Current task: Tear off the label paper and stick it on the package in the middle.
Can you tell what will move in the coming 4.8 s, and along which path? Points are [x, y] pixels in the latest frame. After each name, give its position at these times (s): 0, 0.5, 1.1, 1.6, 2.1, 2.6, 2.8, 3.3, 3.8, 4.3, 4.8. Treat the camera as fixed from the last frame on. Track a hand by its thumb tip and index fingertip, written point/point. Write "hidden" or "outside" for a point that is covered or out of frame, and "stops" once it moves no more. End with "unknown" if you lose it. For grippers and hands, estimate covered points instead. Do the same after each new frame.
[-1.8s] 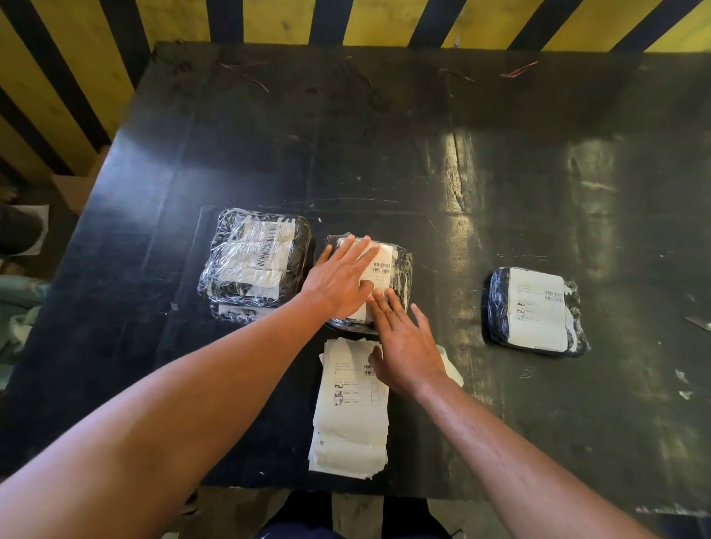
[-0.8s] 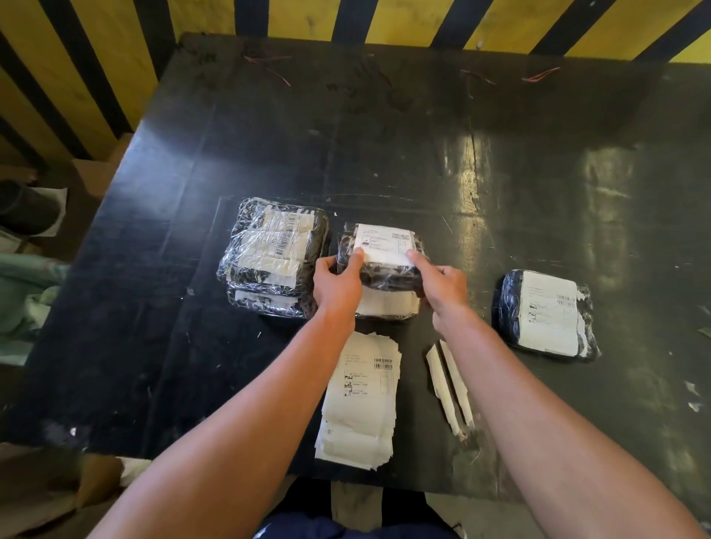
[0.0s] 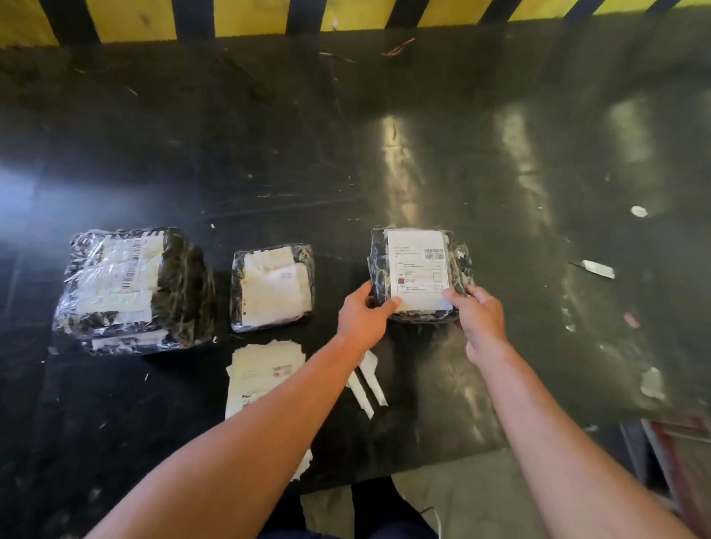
black plastic-wrapped package: [420, 272] [443, 268] stops
white printed shipping label: [264, 376] [264, 376] [264, 376] [273, 395] [290, 397] [215, 373] [211, 382] [205, 388] [231, 382] [258, 432] [202, 352]
left hand: [395, 298]/[382, 279] [420, 296]/[392, 271] [223, 404]/[214, 394] [241, 416]/[230, 413] [219, 401]/[209, 393] [176, 373]/[190, 354] [166, 375]/[183, 358] [164, 375]/[181, 363] [194, 388]/[182, 370] [197, 381]/[206, 378] [135, 368]/[143, 370]
right hand: [442, 292]/[446, 288] [476, 287]/[489, 281] [319, 384]/[327, 381] [289, 400]/[300, 403] [304, 398]/[305, 402] [249, 382]/[246, 379] [253, 350]/[244, 357] [245, 358]/[236, 374] [217, 383]/[212, 400] [220, 377]/[213, 395] [307, 345]/[298, 351]

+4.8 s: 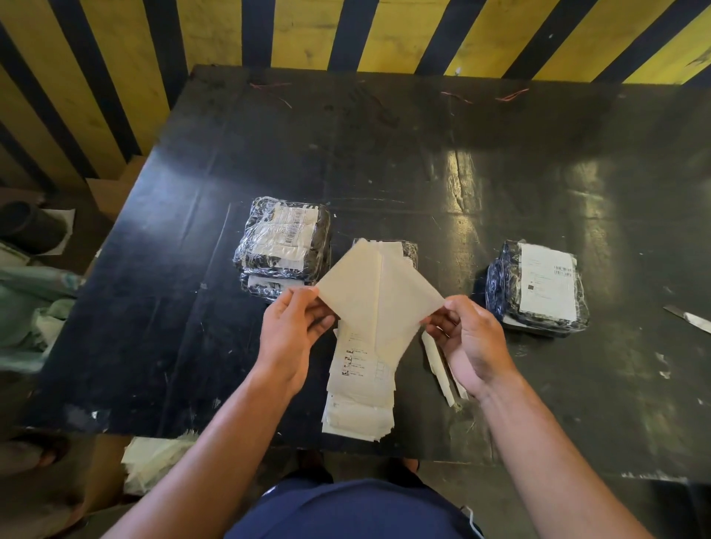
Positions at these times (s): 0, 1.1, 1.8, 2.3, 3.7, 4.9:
white printed shipping label: [353, 295] [352, 325] [378, 328] [367, 316] [385, 270] [383, 270]
white label backing paper: [405, 302] [455, 357] [452, 336] stops
left hand: [314, 291]/[320, 293] [321, 308]/[327, 310] [348, 309]/[355, 311] [347, 305]/[358, 306] [365, 265]/[359, 264] [379, 293]/[377, 265]
right hand: [440, 305]/[438, 305] [463, 348]/[462, 356] [421, 348]/[426, 353] [387, 333]/[391, 338] [405, 269]/[408, 272] [383, 293]/[386, 270]

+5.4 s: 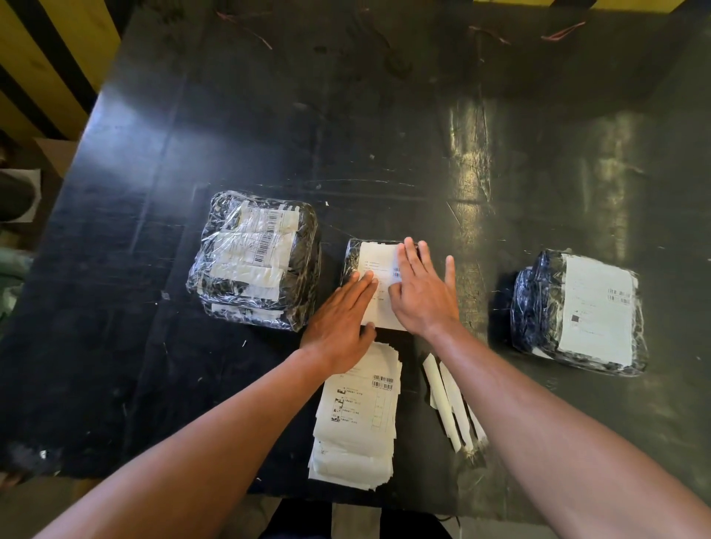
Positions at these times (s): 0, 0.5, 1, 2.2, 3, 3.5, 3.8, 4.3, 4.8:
black plastic-wrapped package: [383, 280] [383, 280] [383, 280] [383, 280] [383, 280] [383, 280] [383, 280] [387, 278] [476, 274]
white printed shipping label: [382, 284] [382, 284] [382, 284] [382, 284] [382, 284] [382, 284] [382, 284] [386, 278] [479, 277]
left hand: [373, 319]/[371, 275] [371, 321]/[370, 274] [369, 324]/[370, 275] [377, 345]/[378, 307] [380, 299]/[377, 266] [390, 272]/[377, 239] [372, 292]/[338, 252] [369, 284]/[350, 276] [441, 289]/[425, 254]
right hand: [395, 277]/[403, 243] [406, 296]/[409, 263] [415, 331]/[415, 290] [401, 348]/[402, 305] [400, 347]/[401, 305] [399, 347]/[401, 303] [405, 323]/[414, 288] [408, 284]/[428, 280] [515, 292]/[515, 281]

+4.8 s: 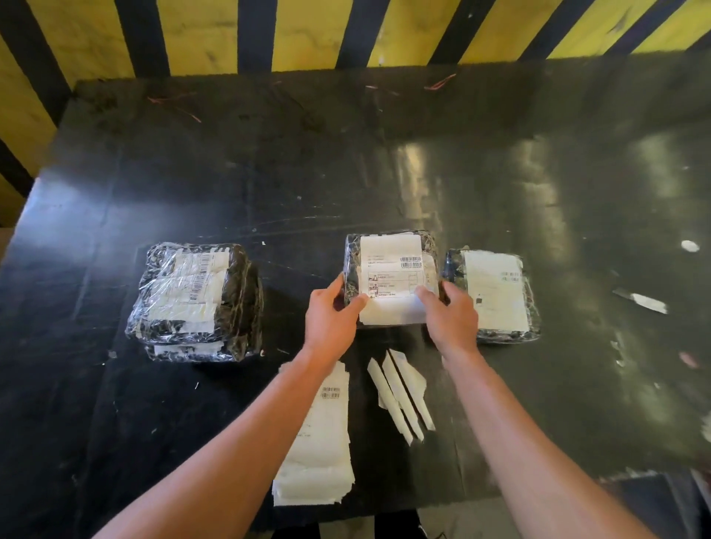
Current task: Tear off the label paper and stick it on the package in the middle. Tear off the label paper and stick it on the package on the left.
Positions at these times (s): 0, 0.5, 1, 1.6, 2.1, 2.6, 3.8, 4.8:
black plastic-wrapped package: [391, 278] [509, 283] [517, 290] [512, 292] stops
white printed shipping label: [392, 279] [512, 281] [522, 287] [515, 293] stops
white printed shipping label: [323, 412] [323, 412] [323, 412] [323, 412] [321, 421] [317, 417] [256, 440] [303, 494]
left hand: [362, 294]/[346, 269] [485, 297]/[461, 265] [430, 324]/[422, 299] [277, 423]/[267, 420] [285, 427]/[275, 423] [281, 409]/[288, 404] [232, 399]/[246, 386] [270, 417]/[276, 402]
right hand: [421, 286]/[423, 278] [546, 296]/[538, 289] [529, 314]/[541, 294] [337, 414]/[352, 417] [346, 419]/[351, 423] [349, 425]/[350, 430] [320, 389]/[313, 409] [288, 393]/[282, 417]

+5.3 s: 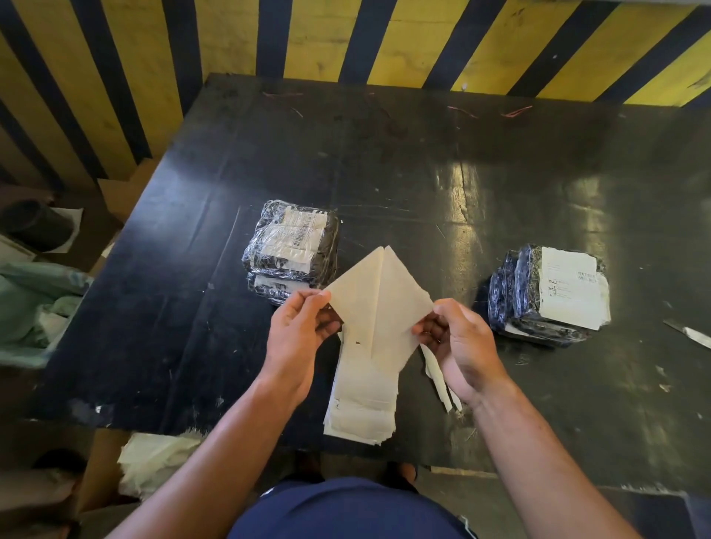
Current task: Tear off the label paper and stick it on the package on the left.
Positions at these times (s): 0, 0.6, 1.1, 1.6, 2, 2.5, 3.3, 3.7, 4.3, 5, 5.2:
white printed shipping label: [358, 298] [325, 290] [349, 324] [379, 346] [375, 334] [345, 311] [321, 285] [304, 281] [286, 233] stops
white label backing paper: [401, 308] [441, 322] [472, 357] [451, 352] [448, 339] stops
left hand: [324, 296]/[329, 298] [268, 276]/[273, 278] [309, 302]/[315, 309] [342, 322]/[349, 327] [343, 310]/[348, 314] [321, 300]/[331, 300] [290, 287]/[293, 291] [284, 279]/[277, 283] [270, 225]/[263, 225] [271, 229]/[259, 225] [274, 249]/[278, 233]
right hand: [431, 310]/[426, 315] [491, 326]/[490, 327] [485, 344]/[484, 352] [454, 360]/[450, 363] [416, 349]/[422, 356] [359, 334]/[366, 337] [355, 284]/[356, 290] [334, 280]/[340, 287] [311, 234]/[315, 236] [312, 236]/[319, 239] [307, 242]/[313, 236]

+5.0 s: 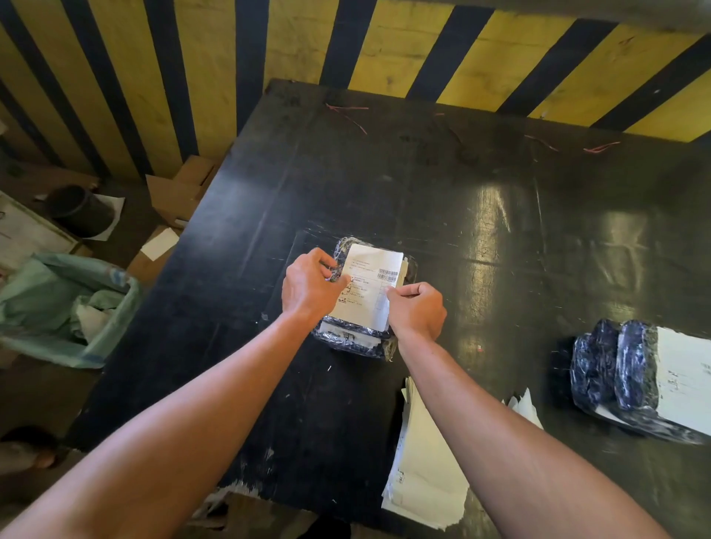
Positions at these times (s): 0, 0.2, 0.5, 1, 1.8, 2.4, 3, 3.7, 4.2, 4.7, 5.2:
black plastic-wrapped package: [367, 287] [367, 287] [367, 287] [367, 287] [367, 287] [367, 287] [367, 287] [367, 287] [367, 287] [367, 284] [384, 245]
white printed shipping label: [367, 287] [369, 285] [369, 285] [369, 285] [369, 285] [369, 285] [369, 285] [369, 285] [369, 285] [368, 284] [388, 242]
left hand: [347, 274]/[333, 267] [349, 298]/[354, 280] [353, 311]/[355, 279] [355, 310]/[356, 276] [356, 310]/[356, 272] [363, 337]/[363, 292] [355, 334]/[361, 292] [351, 291]/[353, 262] [367, 268]/[367, 236] [338, 294]/[328, 288] [354, 253]/[351, 258]
right hand: [391, 285]/[399, 291] [388, 296]/[396, 290] [366, 301]/[370, 268] [374, 289]/[376, 254] [387, 333]/[388, 296] [376, 350]/[381, 299] [373, 350]/[379, 295] [376, 349]/[380, 293] [374, 351]/[379, 293] [390, 302]/[402, 306] [415, 258]/[419, 266]

